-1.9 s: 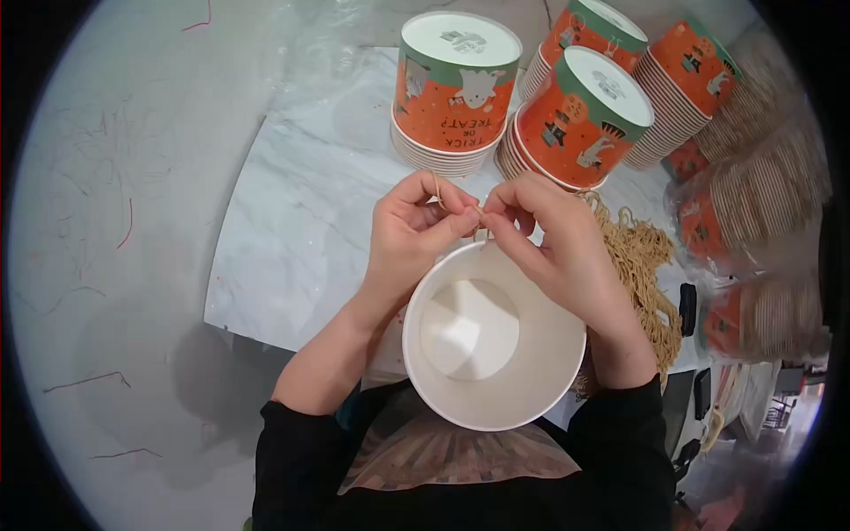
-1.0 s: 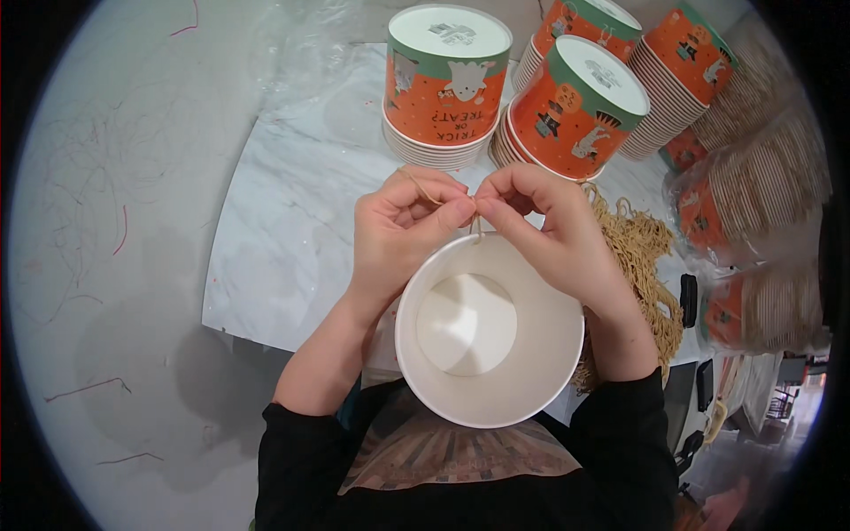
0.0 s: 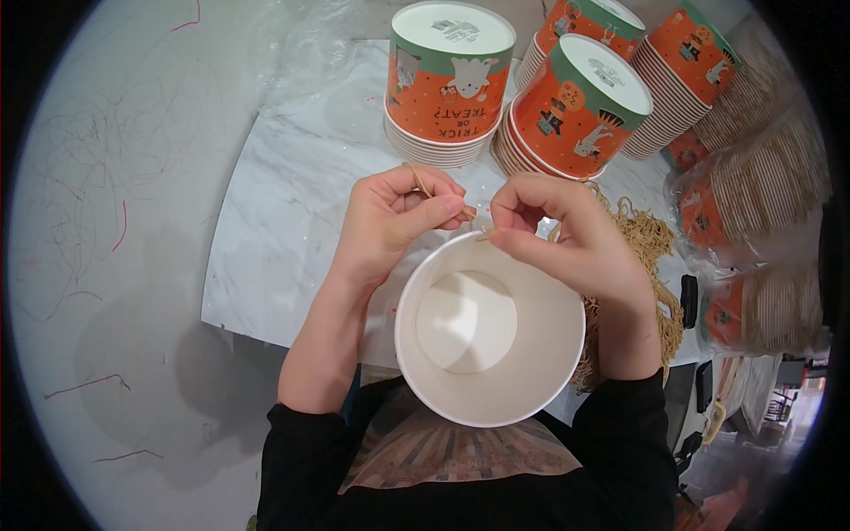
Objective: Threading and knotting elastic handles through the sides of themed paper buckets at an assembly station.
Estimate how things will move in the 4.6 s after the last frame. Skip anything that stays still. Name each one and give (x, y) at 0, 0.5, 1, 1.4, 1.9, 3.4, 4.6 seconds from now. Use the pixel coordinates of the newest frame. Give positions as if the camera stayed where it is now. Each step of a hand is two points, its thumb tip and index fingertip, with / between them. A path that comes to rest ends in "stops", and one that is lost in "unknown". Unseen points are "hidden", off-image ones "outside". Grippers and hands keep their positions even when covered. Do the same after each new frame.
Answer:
orange and green Halloween paper bucket: (489, 328) (487, 334) (487, 333) (486, 333) (480, 335) (477, 346) (513, 376)
tan elastic cord: (458, 211) (465, 204) (458, 195) (426, 197) (426, 199) (517, 169) (551, 265)
left hand: (451, 198)/(453, 201) (451, 193)/(455, 193) (430, 160)/(454, 182) (380, 137)/(407, 170) (371, 135)/(396, 170) (464, 207)/(473, 231) (526, 269)/(553, 252)
right hand: (500, 238)/(510, 232) (489, 215)/(496, 218) (470, 195)/(473, 201) (471, 218)/(471, 222) (473, 224)/(470, 230) (602, 112)/(587, 139) (566, 282)/(549, 304)

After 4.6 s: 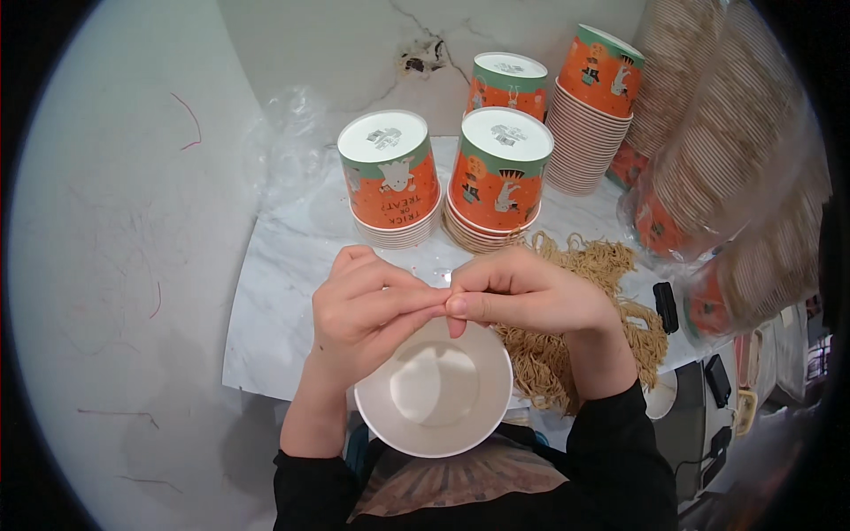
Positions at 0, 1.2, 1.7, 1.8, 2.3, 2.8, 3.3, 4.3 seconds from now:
orange and green Halloween paper bucket: (433, 385) (419, 334) (437, 321) (433, 321) (426, 315) (436, 317) (435, 315) (432, 361)
tan elastic cord: (448, 301) (484, 242) hidden hidden hidden hidden hidden (433, 279)
left hand: (435, 308)/(444, 291) (424, 407)/(446, 382) (416, 343)/(397, 295) (414, 342)/(394, 293) (410, 337)/(390, 293) (408, 337)/(407, 311) (381, 314)/(396, 294) (412, 289)/(411, 281)
right hand: (454, 309)/(459, 331) (518, 229)/(519, 220) (434, 313)/(433, 302) (434, 326)/(431, 312) (434, 338)/(426, 321) (425, 313)/(423, 296) (427, 317)/(416, 304) (449, 278)/(445, 268)

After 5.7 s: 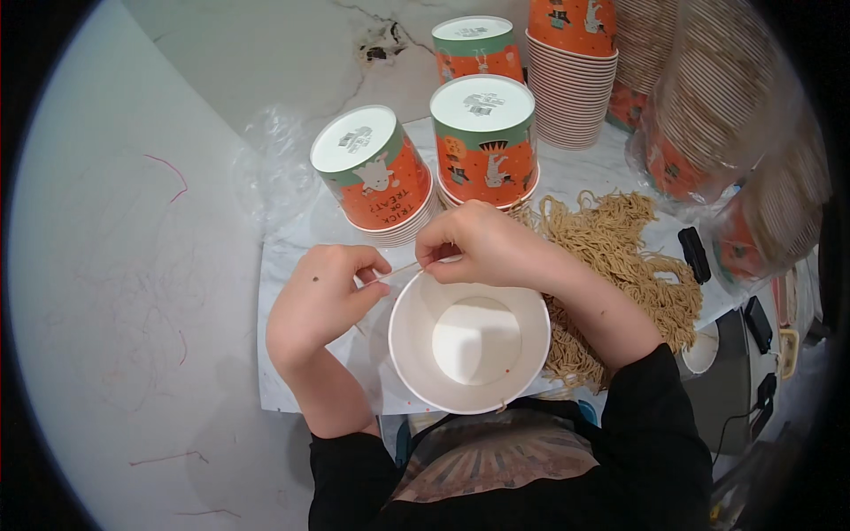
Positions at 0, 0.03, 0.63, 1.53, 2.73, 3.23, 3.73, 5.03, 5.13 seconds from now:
orange and green Halloween paper bucket: (469, 337) (469, 337) (468, 329) (462, 316) (462, 319) (465, 320) (465, 320) (465, 312) (466, 310)
tan elastic cord: (401, 269) (401, 270) (396, 328) (407, 318) (409, 320) (421, 312) (423, 309) (430, 299) (427, 297)
left hand: (380, 279)/(381, 253) (380, 285)/(378, 265) (400, 261)/(394, 254) (420, 236)/(409, 236) (420, 233)/(422, 237) (420, 224)/(420, 234) (423, 224)/(422, 235) (437, 224)/(436, 220) (437, 222)/(434, 218)
right hand: (440, 269)/(437, 262) (440, 270)/(438, 262) (430, 243)/(433, 242) (435, 231)/(431, 214) (437, 229)/(434, 212) (435, 248)/(444, 227) (431, 247)/(443, 232) (454, 229)/(457, 220) (456, 226)/(460, 219)

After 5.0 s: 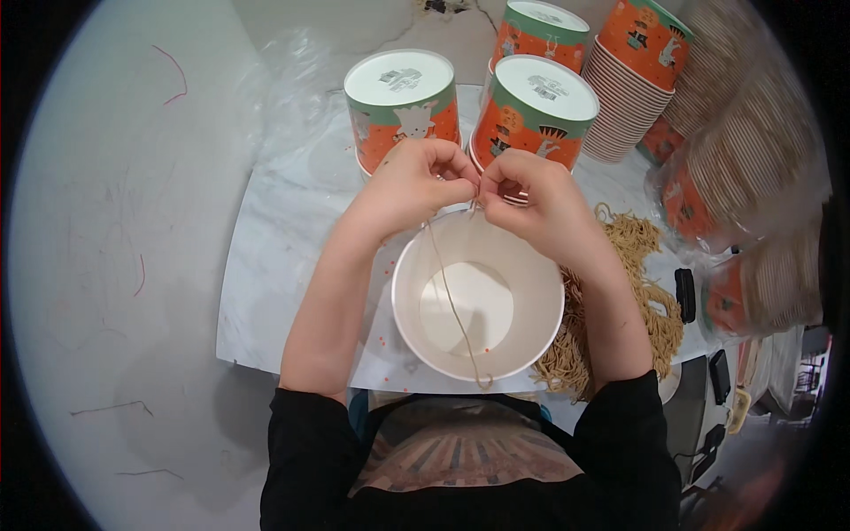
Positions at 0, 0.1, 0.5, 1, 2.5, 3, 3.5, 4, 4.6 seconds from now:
orange and green Halloween paper bucket: (478, 295) (479, 292) (479, 286) (478, 275) (478, 276) (477, 276) (476, 279) (473, 305) (474, 301)
tan elastic cord: (442, 272) (439, 268) (438, 263) (435, 256) (437, 257) (438, 255) (428, 257) (437, 275) (439, 270)
left hand: (470, 193)/(468, 189) (472, 191)/(468, 185) (474, 185)/(469, 177) (471, 179)/(464, 169) (448, 186)/(450, 187) (461, 178)/(449, 180) (442, 183)/(431, 185) (448, 193)/(437, 195) (447, 186)/(439, 188)
right hand: (490, 204)/(494, 195) (492, 201)/(496, 194) (489, 183)/(495, 183) (481, 178)/(488, 172) (477, 187)/(480, 186) (476, 195)/(482, 183) (481, 195)/(485, 194) (478, 214)/(485, 217) (472, 206)/(476, 209)

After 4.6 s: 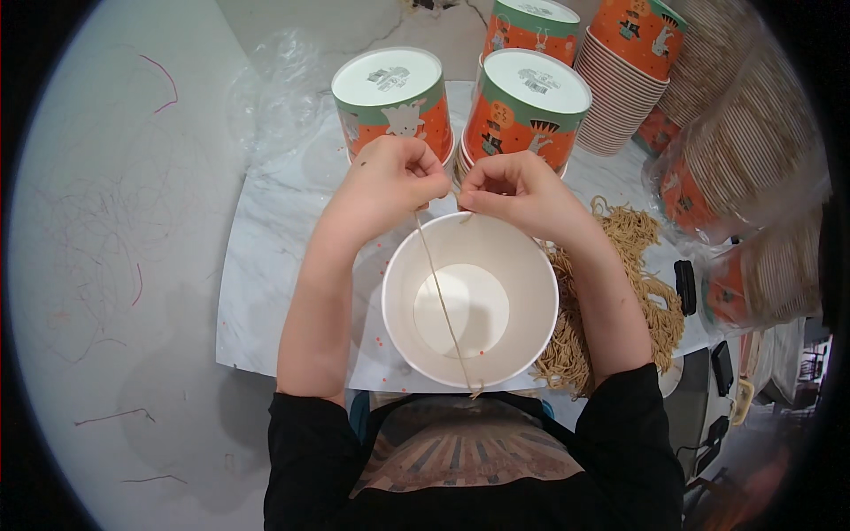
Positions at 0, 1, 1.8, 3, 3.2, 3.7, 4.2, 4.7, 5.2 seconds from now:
orange and green Halloween paper bucket: (469, 300) (468, 295) (467, 316) (430, 135) (464, 134) (535, 63) (525, 111) (530, 115) (549, 117)
orange and green Halloween paper bucket: (392, 106) (392, 106) (392, 106) (392, 106) (392, 106) (392, 106) (401, 111) (390, 96) (297, 23)
tan elastic cord: (433, 269) (418, 266) (412, 280) hidden hidden hidden hidden hidden hidden
left hand: (438, 184)/(431, 187) (404, 181)/(398, 166) (383, 213)/(383, 200) (332, 118)/(361, 93) (358, 114)/(394, 97) (360, 82)/(422, 93) (378, 125)/(353, 86) (370, 109)/(345, 91) (199, 124)/(218, 102)
right hand: (465, 204)/(469, 206) (460, 194)/(459, 201) (490, 224)/(467, 219) (545, 250)/(570, 53) (545, 248)/(574, 45) (523, 124)/(609, 46) (514, 159)/(598, 81) (525, 151)/(609, 72) (550, 179)/(550, 163)

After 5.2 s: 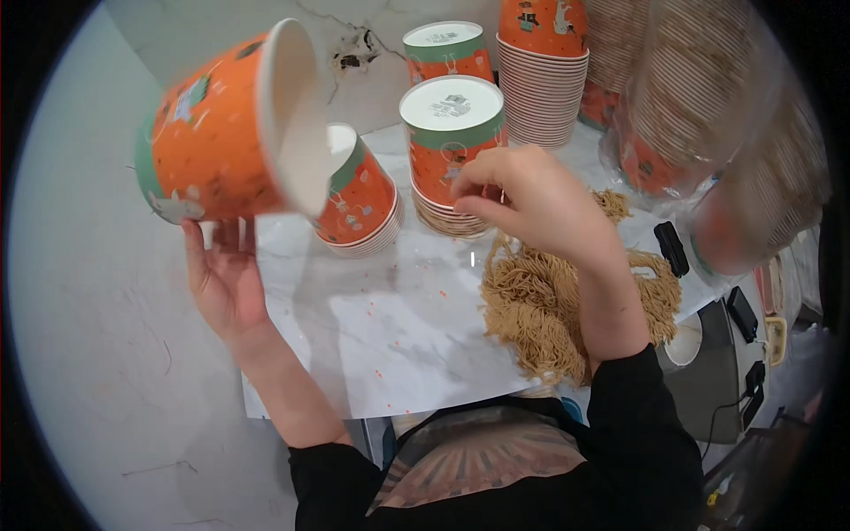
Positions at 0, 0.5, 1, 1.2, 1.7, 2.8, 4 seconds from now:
orange and green Halloween paper bucket: (236, 131) (394, 290) (376, 285) (374, 288) (340, 322) (340, 322) (349, 253)
tan elastic cord: hidden hidden (475, 269) (458, 241) (387, 307) (395, 343) (390, 264)
left hand: (188, 228)/(198, 206) (348, 344)/(372, 327) (352, 345)/(398, 332) (360, 348)/(403, 336) (382, 409)/(419, 379) (399, 360)/(382, 340) (393, 287)/(365, 252)
right hand: (468, 198)/(466, 184) (507, 278)/(503, 267) (489, 263)/(492, 259) (464, 231)/(466, 236) (276, 259)/(279, 249) (401, 358)/(388, 343) (399, 268)/(399, 255)

